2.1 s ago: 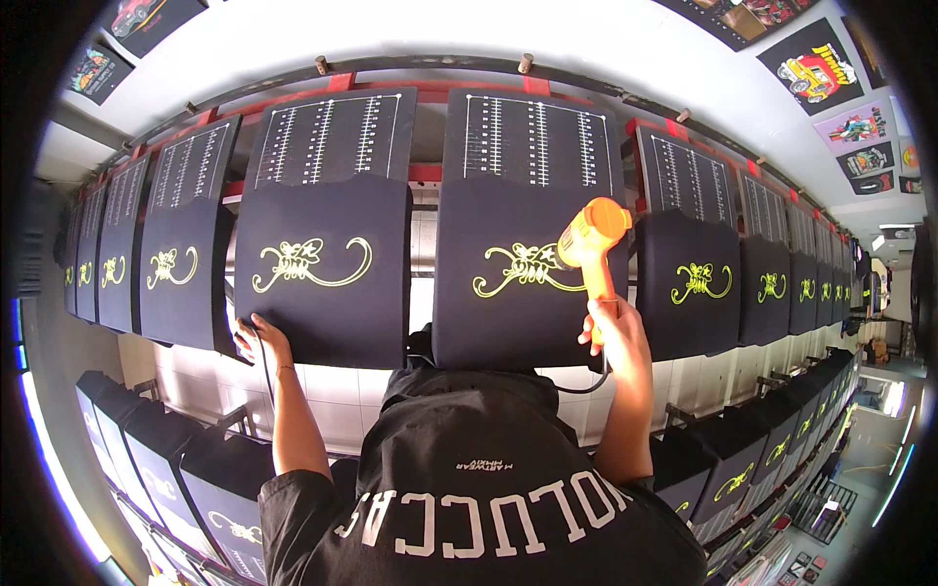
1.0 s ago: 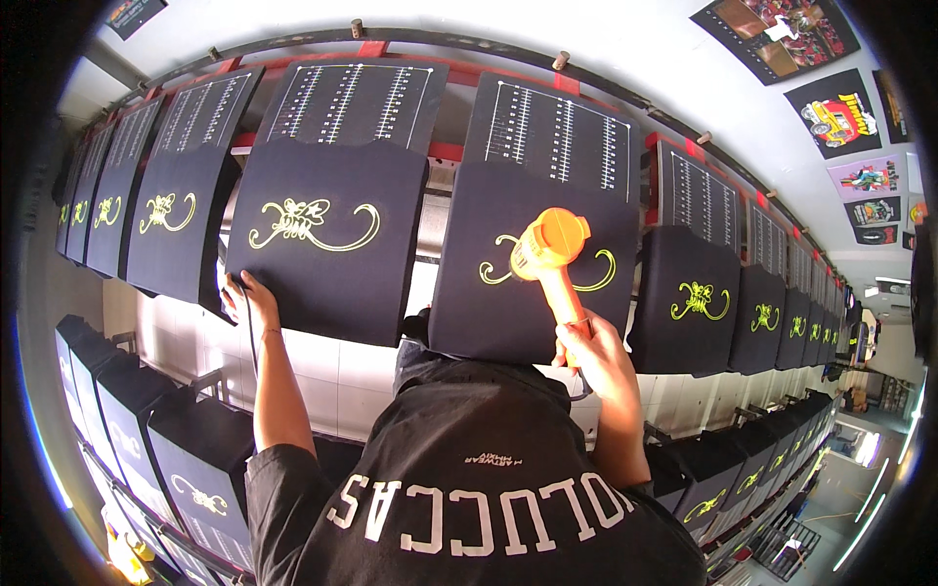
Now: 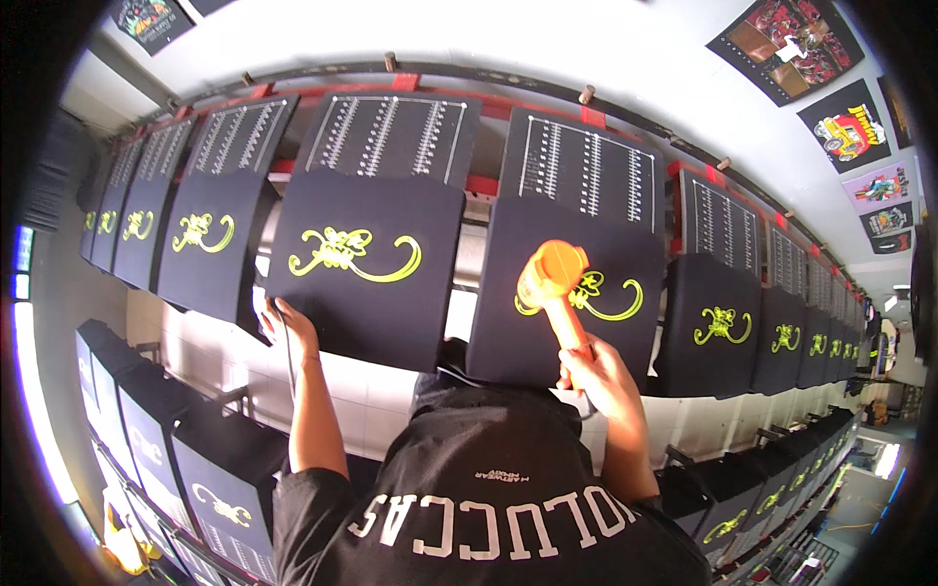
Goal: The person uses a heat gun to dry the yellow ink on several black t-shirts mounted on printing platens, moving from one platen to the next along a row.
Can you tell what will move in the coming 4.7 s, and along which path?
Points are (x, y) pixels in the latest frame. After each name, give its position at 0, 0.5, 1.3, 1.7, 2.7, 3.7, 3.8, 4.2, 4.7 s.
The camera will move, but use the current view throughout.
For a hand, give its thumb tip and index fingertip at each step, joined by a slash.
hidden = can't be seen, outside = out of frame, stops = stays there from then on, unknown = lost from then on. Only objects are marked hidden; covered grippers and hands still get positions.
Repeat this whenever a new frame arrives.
orange heat gun: (555, 289) (404, 240) (383, 218) (402, 227) (360, 263) (318, 232) (333, 225) (340, 223) (327, 214)
black power cord: (289, 356) (198, 393) (183, 346) (185, 347) (196, 345) (200, 349) (199, 349) (195, 346) (165, 335)
left hand: (278, 301)/(267, 300) (180, 350)/(185, 340) (178, 302)/(189, 307) (181, 302)/(193, 309) (188, 296)/(202, 304) (191, 298)/(206, 310) (191, 298)/(205, 310) (189, 299)/(195, 309) (161, 286)/(169, 288)
right hand: (565, 352)/(561, 348) (414, 300)/(417, 311) (368, 269)/(377, 280) (385, 275)/(392, 287) (354, 323)/(365, 326) (321, 285)/(332, 290) (326, 284)/(338, 288) (330, 276)/(341, 283) (312, 263)/(324, 273)

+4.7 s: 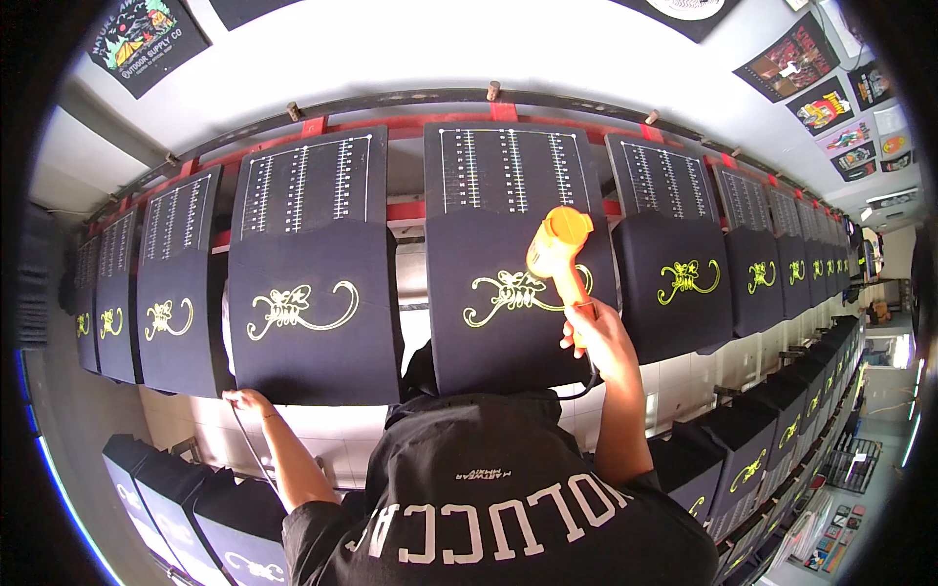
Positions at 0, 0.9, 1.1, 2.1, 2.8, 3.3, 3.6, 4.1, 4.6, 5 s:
orange heat gun: (561, 256) (546, 273) (557, 286) (524, 284) (493, 268) (521, 292) (502, 307) (484, 303) (506, 307) (525, 270)
black power cord: (248, 439) (251, 438) (250, 436) (252, 435) (253, 434) (254, 435) (251, 436) (258, 423) (264, 415) (243, 455)
left hand: (224, 384)/(232, 383) (226, 383)/(226, 381) (226, 382)/(226, 382) (228, 382)/(228, 382) (229, 382)/(229, 381) (229, 382)/(228, 383) (230, 381)/(226, 385) (238, 373)/(224, 376) (234, 377)/(226, 376) (212, 413)/(217, 411)
right hand: (569, 305)/(566, 312) (562, 323)/(557, 327) (571, 336)/(567, 341) (545, 336)/(542, 340) (515, 324)/(513, 324) (539, 349)/(536, 351) (529, 367)/(525, 366) (509, 360)/(509, 358) (533, 360)/(530, 362) (525, 328)/(526, 330)

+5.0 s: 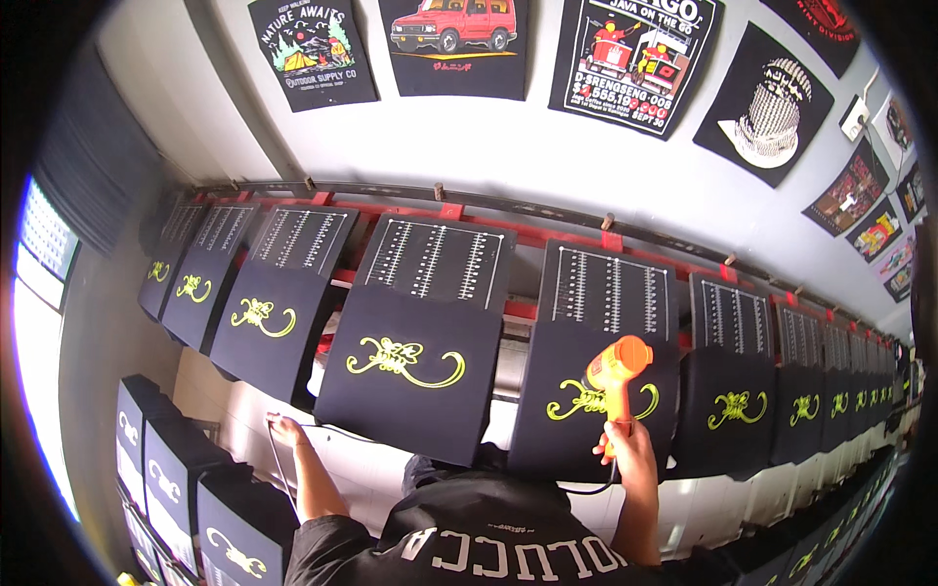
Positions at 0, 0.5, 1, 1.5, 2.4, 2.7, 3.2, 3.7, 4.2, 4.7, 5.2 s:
orange heat gun: (616, 378) (434, 340) (437, 339) (441, 340) (451, 367) (434, 377) (401, 366) (404, 337) (403, 329) (377, 326) (366, 323)
black power cord: (278, 463) (200, 438) (225, 415) stops
left hand: (265, 415)/(268, 416) (212, 393)/(211, 393) (230, 368)/(235, 368) (233, 367)/(239, 368) (233, 367)/(239, 369) (232, 367)/(239, 369) (231, 370)/(238, 372) (228, 374)/(236, 377) stops
right hand: (606, 423)/(605, 425) (438, 387)/(441, 398) (428, 382)/(433, 391) (426, 384)/(433, 390) (438, 411)/(441, 416) (420, 423)/(423, 427) (393, 413)/(398, 418) (394, 382)/(402, 388) (396, 375)/(404, 379) (376, 372)/(383, 375) (366, 369)/(373, 373)

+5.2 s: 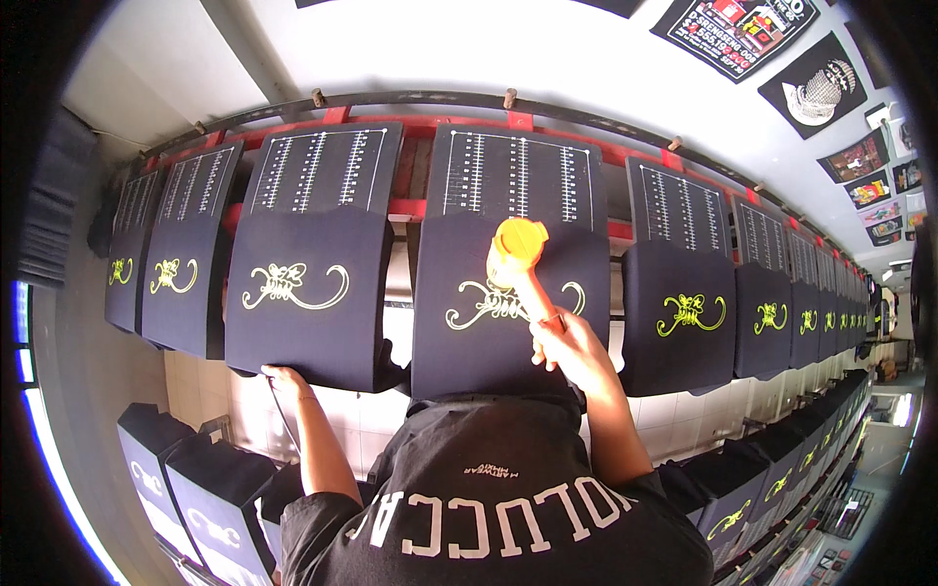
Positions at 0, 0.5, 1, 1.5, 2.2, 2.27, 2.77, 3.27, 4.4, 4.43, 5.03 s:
orange heat gun: (519, 267) (541, 301) (521, 286) (486, 266) (504, 289) (499, 290) (526, 307) (480, 316) (320, 252) (320, 251) (311, 258)
black power cord: (281, 412) (283, 410) (274, 418) (238, 413) (237, 398) (236, 397) (237, 396) (238, 414) (76, 415) (72, 417) (253, 378)
left hand: (264, 361)/(272, 365) (265, 360)/(273, 363) (259, 366)/(268, 363) (221, 362)/(229, 360) (222, 340)/(230, 339) (221, 340)/(229, 338) (222, 339)/(231, 337) (218, 366)/(224, 362) (59, 366)/(72, 363) (55, 372)/(67, 366) (97, 374)/(114, 381)
right hand: (539, 324)/(535, 326) (558, 358)/(555, 359) (533, 344)/(529, 343) (492, 322)/(494, 327) (506, 347)/(504, 352) (506, 350)/(504, 352) (522, 364)/(520, 367) (493, 378)/(492, 377) (315, 296)/(326, 284) (314, 295)/(326, 283) (301, 296)/(316, 293)

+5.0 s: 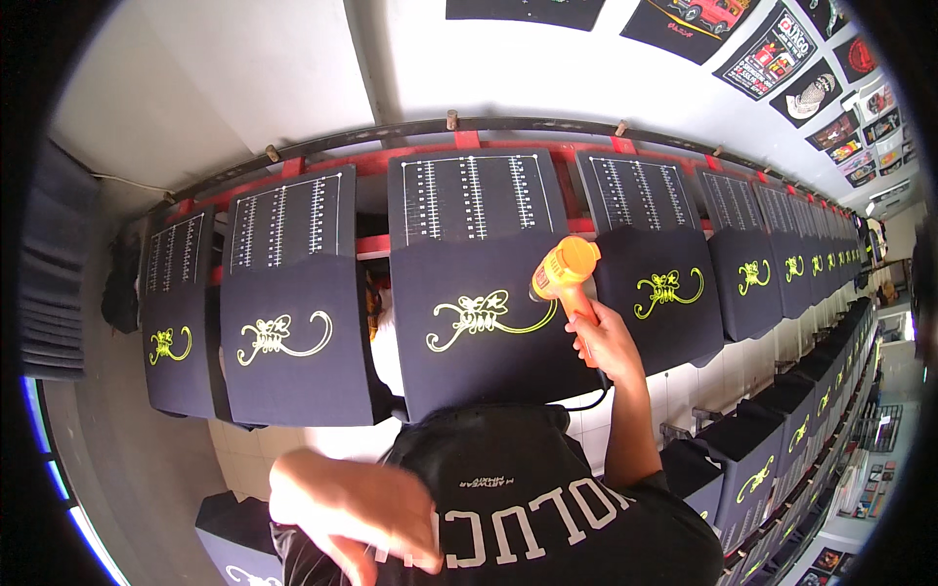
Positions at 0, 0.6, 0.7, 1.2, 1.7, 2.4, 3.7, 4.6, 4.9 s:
orange heat gun: (566, 283) (570, 280) (573, 280) (585, 290) (583, 310) (541, 319) (520, 279) (477, 284) (450, 290)
black power cord: (594, 403) (315, 503) stops
left hand: (402, 532)/(420, 521) (417, 317)/(405, 302) (421, 316)/(405, 298) (416, 318)/(404, 300) (413, 317)/(404, 300) (413, 317)/(405, 300) (416, 308)/(401, 281) (410, 339)/(395, 315) (410, 340)/(397, 317)
right hand: (573, 319)/(571, 315) (578, 315)/(575, 310) (576, 315)/(575, 308) (591, 325)/(586, 316) (592, 348)/(586, 336) (560, 358)/(554, 344) (525, 318)/(525, 311) (488, 324)/(491, 319) (469, 332)/(471, 328)

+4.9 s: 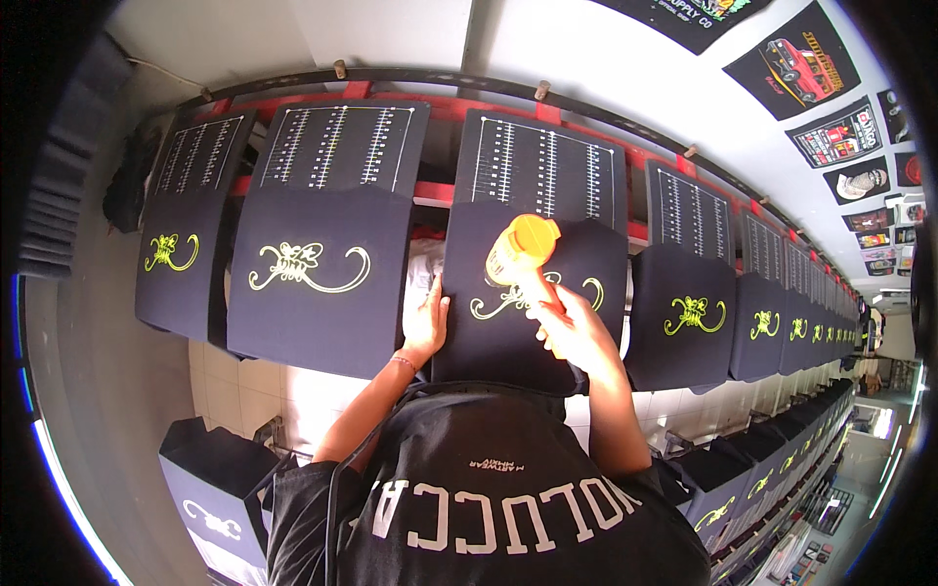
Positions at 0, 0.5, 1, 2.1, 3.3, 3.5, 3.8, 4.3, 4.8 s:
orange heat gun: (523, 261) (536, 262) (567, 282) (554, 291) (509, 300) (517, 297) (496, 295) (331, 250) (334, 232)
left hand: (445, 300)/(436, 273) (445, 300)/(438, 275) (445, 298)/(438, 274) (443, 297)/(437, 275) (415, 330)/(410, 314) (487, 316)/(460, 259) (505, 315)/(478, 253) (286, 303)/(279, 268) (235, 279)/(247, 270)
right hand: (535, 308)/(534, 305) (539, 308)/(540, 301) (570, 323)/(566, 313) (555, 337)/(551, 327) (526, 346)/(524, 338) (529, 347)/(525, 333) (504, 347)/(503, 333) (335, 301)/(346, 297) (327, 275)/(337, 276)

